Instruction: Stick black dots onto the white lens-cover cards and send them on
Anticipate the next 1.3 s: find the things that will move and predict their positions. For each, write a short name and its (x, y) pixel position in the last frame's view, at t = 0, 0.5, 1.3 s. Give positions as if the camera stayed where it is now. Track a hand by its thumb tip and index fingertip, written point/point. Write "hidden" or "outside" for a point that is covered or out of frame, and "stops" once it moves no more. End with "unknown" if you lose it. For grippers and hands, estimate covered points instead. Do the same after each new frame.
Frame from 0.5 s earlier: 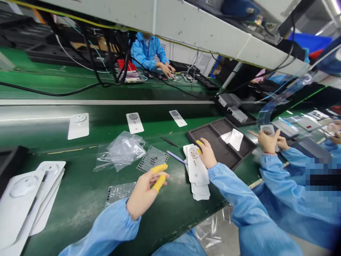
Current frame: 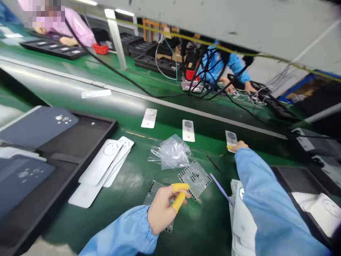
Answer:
white lens-cover card: (197, 148) (159, 161) (112, 167)
pile of white lens-cover cards: (102, 169) (102, 169) (107, 164)
left hand: (187, 197)/(190, 191) (144, 161)/(135, 147) (98, 172)/(98, 164)

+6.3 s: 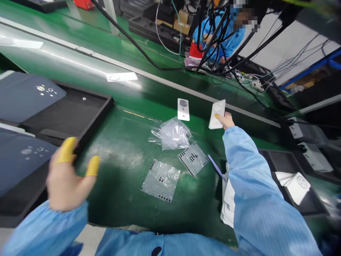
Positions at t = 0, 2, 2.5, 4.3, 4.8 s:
white lens-cover card: hidden (111, 151) (126, 163) (135, 169) (166, 172)
white lens-cover card: (183, 109) (123, 121) (117, 125) stops
clear sheet of black dots: (161, 181) (161, 181) (162, 174) (150, 182) hidden
left hand: (106, 158)/(78, 134) (107, 150)/(107, 144) (127, 165)/(129, 157) (138, 168)/(137, 161) (166, 176)/(162, 160)

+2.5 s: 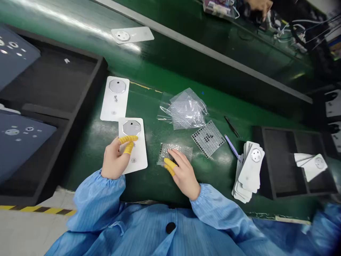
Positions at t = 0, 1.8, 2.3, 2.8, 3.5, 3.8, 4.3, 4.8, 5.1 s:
white lens-cover card: (133, 144) (144, 153) (183, 158) (180, 154) (182, 156) (179, 155) (156, 155) (168, 160) (171, 160)
clear sheet of black dots: (175, 156) (164, 166) hidden hidden hidden hidden (183, 158) (187, 153) (189, 153)
left hand: (134, 146)/(136, 138) (148, 152)/(146, 143) (183, 164)/(177, 145) (179, 166)/(177, 146) (181, 169)/(180, 147) (176, 161)/(163, 137) (164, 157)/(161, 152) (174, 159)/(175, 156) (170, 161)/(175, 156)

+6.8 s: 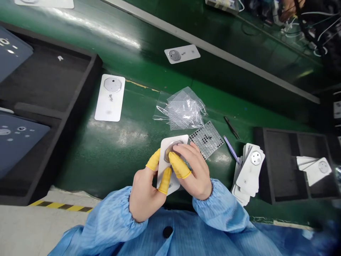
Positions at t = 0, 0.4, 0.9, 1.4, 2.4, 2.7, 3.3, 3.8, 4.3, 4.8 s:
white lens-cover card: (172, 164) (169, 162) (169, 167) (168, 173) (193, 181) (211, 186) (258, 173) stops
white lens-cover card: (182, 54) (182, 54) (182, 54) (182, 54) (182, 54) (182, 54) (217, 60) (186, 70) (117, 179) (161, 192)
clear sheet of black dots: hidden hidden hidden hidden hidden hidden (189, 172) (186, 172) (193, 166) (187, 153)
left hand: (167, 175)/(168, 149) (165, 171)/(169, 156) (167, 176)/(170, 166) (167, 161)/(169, 155) (200, 178)/(196, 166) (235, 184)/(222, 179) (210, 65)/(206, 56) (181, 70)/(169, 44) (118, 133)/(128, 132) (179, 157)/(179, 156)
right hand: (177, 165)/(166, 156) (171, 169)/(164, 154) (175, 173)/(168, 153) (178, 165)/(180, 143) (221, 186)/(217, 161) (240, 186)/(233, 162) (263, 179)/(268, 170) (191, 176)/(191, 167) (197, 175)/(200, 170) (188, 165)/(186, 157)

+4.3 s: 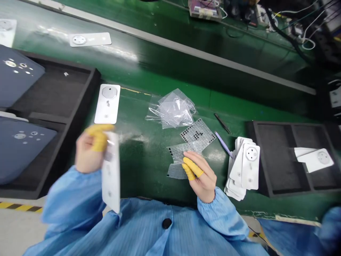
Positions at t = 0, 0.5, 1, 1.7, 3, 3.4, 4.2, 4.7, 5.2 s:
white lens-cover card: (111, 171) (146, 182) (142, 188) (142, 184) (170, 163) (170, 162) (169, 168) (169, 168) (164, 163)
clear sheet of black dots: (182, 159) (178, 148) (176, 164) (175, 153) hidden hidden hidden hidden hidden
left hand: (109, 128)/(121, 129) (168, 150)/(170, 151) (168, 154)/(168, 159) (163, 153)/(158, 159) (157, 149)/(159, 142) (157, 150)/(158, 144) (161, 149)/(161, 147) (160, 149)/(161, 145) (161, 148)/(157, 144)
right hand: (185, 167)/(184, 160) (178, 159)/(174, 149) (172, 153)/(165, 147) (172, 154)/(164, 147) (169, 160)/(162, 157) (166, 165)/(161, 156) (170, 162)/(165, 151) (174, 155)/(181, 137) (173, 156)/(180, 140)

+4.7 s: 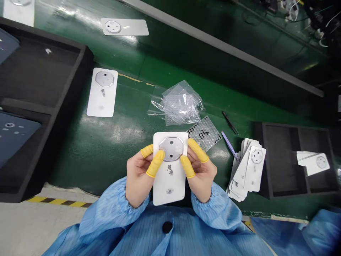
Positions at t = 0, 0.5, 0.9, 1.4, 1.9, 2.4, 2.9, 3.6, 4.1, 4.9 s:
white lens-cover card: (170, 168) (167, 161) (148, 161) (164, 163) (161, 165) (156, 159) (145, 155) (166, 158) (166, 158) (172, 164)
clear sheet of black dots: hidden hidden (182, 152) (185, 151) (173, 154) (171, 156) (175, 153) hidden hidden hidden
left hand: (167, 153)/(166, 147) (167, 151)/(162, 145) (149, 150)/(149, 141) (166, 157)/(170, 153) (162, 156)/(169, 157) (161, 151)/(165, 148) (140, 152)/(131, 132) (159, 167)/(167, 154) (157, 165)/(166, 161) (165, 163)/(171, 155)
right hand: (182, 159)/(192, 141) (179, 160)/(190, 143) (176, 162)/(172, 154) (173, 160)/(168, 152) (171, 152)/(167, 149) (174, 145)/(171, 143) (183, 146)/(179, 138) (169, 168)/(163, 157) (173, 168)/(164, 154) (176, 169)/(170, 152)

